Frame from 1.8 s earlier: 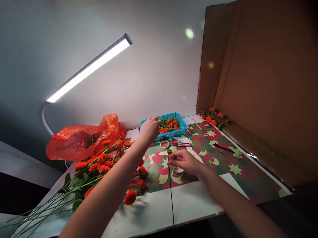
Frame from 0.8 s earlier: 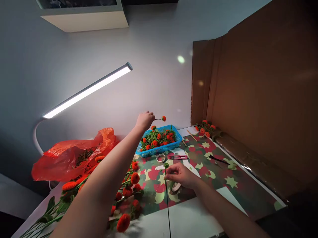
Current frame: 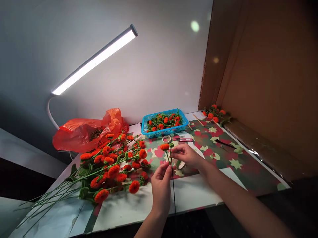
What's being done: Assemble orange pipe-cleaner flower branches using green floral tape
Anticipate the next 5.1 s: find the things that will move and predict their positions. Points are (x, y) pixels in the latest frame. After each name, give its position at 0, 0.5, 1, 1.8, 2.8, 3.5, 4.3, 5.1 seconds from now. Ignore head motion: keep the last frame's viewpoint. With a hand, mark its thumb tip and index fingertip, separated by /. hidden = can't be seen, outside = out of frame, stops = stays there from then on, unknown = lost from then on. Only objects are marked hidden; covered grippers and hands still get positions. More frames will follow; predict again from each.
long green stem with bud: (173, 175) (173, 176) (173, 176) (171, 174) (166, 176) stops
small orange pipe-cleaner flower: (165, 148) (166, 149) (165, 150) (164, 149) (169, 150) (171, 147) (162, 148) (171, 149)
left hand: (171, 167)/(169, 164) (174, 166)/(173, 160) (175, 163)/(175, 163) (174, 160)/(173, 157) (166, 163)/(164, 168) (171, 164)/(171, 165) (169, 164)/(170, 169) (170, 168)/(171, 173)
right hand: (169, 155)/(172, 158) (170, 156)/(172, 159) (169, 156)/(171, 159) (169, 155)/(169, 160) (167, 158)/(167, 162) (168, 154)/(168, 158) (168, 161)/(169, 166) (168, 164)/(169, 166)

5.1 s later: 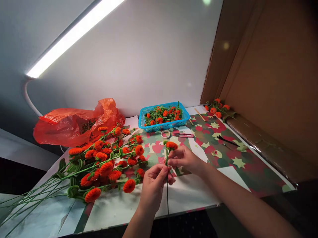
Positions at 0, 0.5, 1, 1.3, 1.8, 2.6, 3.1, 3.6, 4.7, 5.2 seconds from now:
small orange pipe-cleaner flower: (171, 146) (161, 146) (159, 147) (171, 149) (166, 148) (156, 152) (159, 146) (168, 146) (159, 147) (159, 146)
green floral tape roll: (176, 167) (176, 167) (176, 167) (180, 172) (176, 172) stops
left hand: (168, 168)/(170, 173) (168, 167)/(170, 171) (170, 169)/(168, 168) (167, 172)/(171, 179) (165, 171)/(168, 178) (161, 154)/(157, 147) (169, 170)/(169, 171) (171, 171)/(172, 171) (168, 169)/(169, 174) (169, 168)/(170, 172)

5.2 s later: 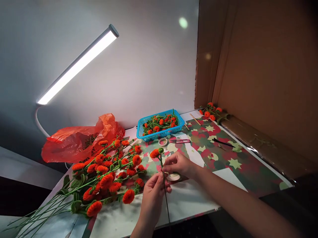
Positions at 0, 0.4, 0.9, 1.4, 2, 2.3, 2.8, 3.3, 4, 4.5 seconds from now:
small orange pipe-cleaner flower: (155, 154) (162, 152) (164, 153) (167, 156) (166, 156) (166, 155) (166, 153) (165, 153) (168, 150) (167, 151)
orange pipe-cleaner flower: hidden hidden hidden hidden hidden hidden hidden (161, 111) (159, 156) (159, 159)
left hand: (165, 175)/(167, 178) (163, 177)/(166, 182) (161, 166)/(158, 159) (167, 161)/(165, 161) (164, 158)/(152, 153) (164, 160)/(153, 150) (163, 124)/(161, 126) (149, 115)/(147, 116) (161, 183)/(160, 177) (167, 184)/(163, 173)

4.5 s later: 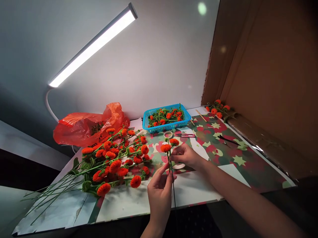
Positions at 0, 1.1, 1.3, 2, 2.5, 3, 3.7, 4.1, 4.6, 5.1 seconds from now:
small orange pipe-cleaner flower: (174, 143) (172, 143) (172, 143) (170, 145) (164, 145) (164, 145) (172, 143) (172, 142) (172, 143) (174, 145)
orange pipe-cleaner flower: (166, 149) (163, 149) (163, 148) (167, 142) (174, 149) (175, 153) (164, 149) (165, 149) (164, 150) (169, 158)
green floral tape roll: (179, 166) (179, 166) (174, 168) (175, 168) (177, 169) (177, 170) (177, 170) (182, 176) (180, 179) (180, 179)
left hand: (173, 173)/(169, 163) (169, 168)/(167, 165) (167, 168)/(165, 165) (169, 167)/(171, 170) (171, 168)/(171, 169) (171, 173)/(173, 178) (168, 167)/(172, 172) (170, 167)/(174, 173) (166, 161)/(161, 146) (169, 167)/(167, 159)
right hand: (169, 159)/(172, 162) (169, 159)/(170, 164) (168, 158)/(169, 163) (169, 161)/(169, 162) (169, 165)/(172, 165) (172, 169)/(173, 170) (167, 162)/(170, 165) (170, 166)/(171, 170) (169, 166)/(169, 168) (171, 170)/(176, 174)

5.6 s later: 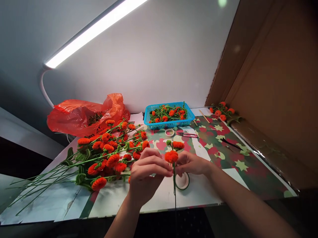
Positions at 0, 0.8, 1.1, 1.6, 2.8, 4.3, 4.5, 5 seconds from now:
long green stem with bud: (174, 177) (174, 178) (175, 179) (175, 179) (173, 176) (167, 175) stops
small orange pipe-cleaner flower: (177, 145) (179, 147) (179, 148) (177, 147) (174, 145) (156, 147) (156, 148) (160, 147)
orange pipe-cleaner flower: (171, 157) (174, 163) (175, 166) (168, 162) (164, 155) (170, 153) (169, 152) (171, 151)
left hand: (170, 170)/(174, 173) (175, 169)/(173, 160) (175, 175)/(170, 158) (168, 169)/(176, 159) (167, 160)/(163, 146) (169, 161)/(168, 160) stops
right hand: (174, 173)/(173, 176) (174, 175)/(175, 178) (174, 175)/(179, 179) (173, 173)/(174, 176) (171, 170)/(171, 173) (171, 166)/(167, 170) (169, 167)/(165, 166) (171, 157)/(166, 155)

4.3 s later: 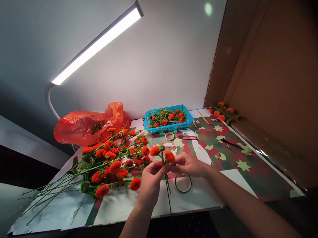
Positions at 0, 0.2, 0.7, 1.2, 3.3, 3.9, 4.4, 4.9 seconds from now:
long green stem with bud: (166, 179) (167, 179) (169, 180) (167, 176) hidden (164, 170) (163, 179) (167, 177)
orange pipe-cleaner flower: (169, 157) (169, 156) (170, 155) (180, 135) hidden hidden (210, 187) (226, 188)
small bunch of orange flowers: hidden hidden hidden hidden hidden (83, 111) (175, 136) (179, 141)
right hand: (170, 170)/(167, 174) (168, 171)/(165, 171) (170, 161)/(166, 159) (180, 135)/(178, 136) unknown

